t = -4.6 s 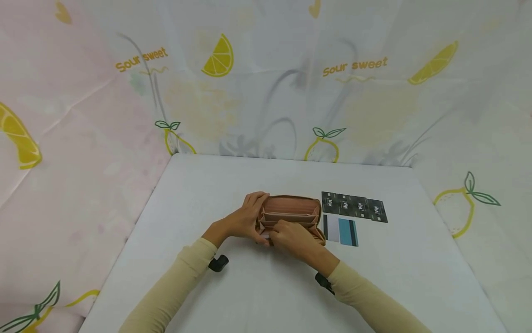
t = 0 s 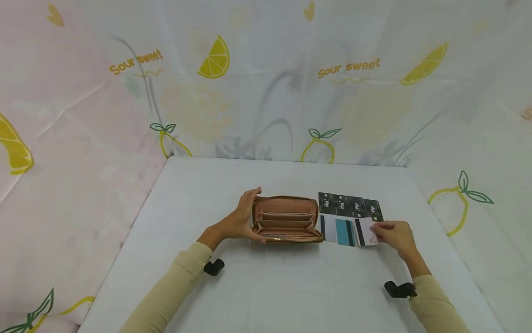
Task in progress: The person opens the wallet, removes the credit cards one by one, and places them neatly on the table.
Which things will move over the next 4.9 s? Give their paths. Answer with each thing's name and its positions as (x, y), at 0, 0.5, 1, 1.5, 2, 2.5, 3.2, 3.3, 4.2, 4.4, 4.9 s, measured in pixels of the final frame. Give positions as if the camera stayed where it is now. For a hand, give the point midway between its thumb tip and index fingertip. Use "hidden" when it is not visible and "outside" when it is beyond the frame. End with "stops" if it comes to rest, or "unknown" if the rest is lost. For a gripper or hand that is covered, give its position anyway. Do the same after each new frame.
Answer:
right hand: (369, 229) (367, 235) (365, 235) (364, 234) (321, 214) (275, 232) (269, 240) stops

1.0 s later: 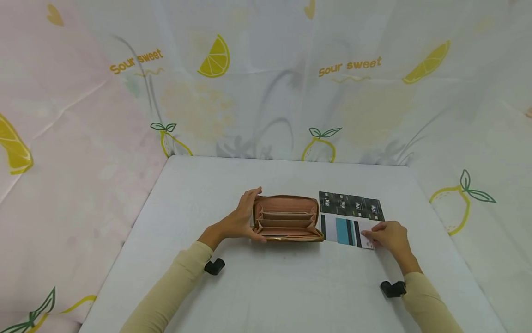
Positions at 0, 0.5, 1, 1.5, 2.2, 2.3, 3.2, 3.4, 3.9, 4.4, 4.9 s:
dark blue credit card: hidden hidden hidden hidden hidden hidden hidden hidden hidden (276, 228) (306, 213)
right hand: (365, 235) (364, 233) (322, 214) (276, 231) (270, 240) (270, 240) (269, 236) (267, 237) (268, 237) (273, 229) (306, 213)

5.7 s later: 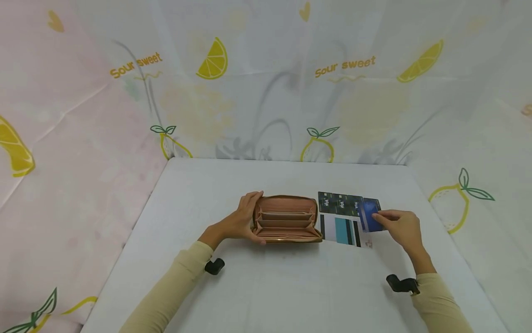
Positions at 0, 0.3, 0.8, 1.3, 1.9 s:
dark blue credit card: (371, 216) (385, 223) (385, 234) (380, 237) (380, 237)
right hand: (373, 215) (388, 223) (388, 234) (383, 238) (384, 241)

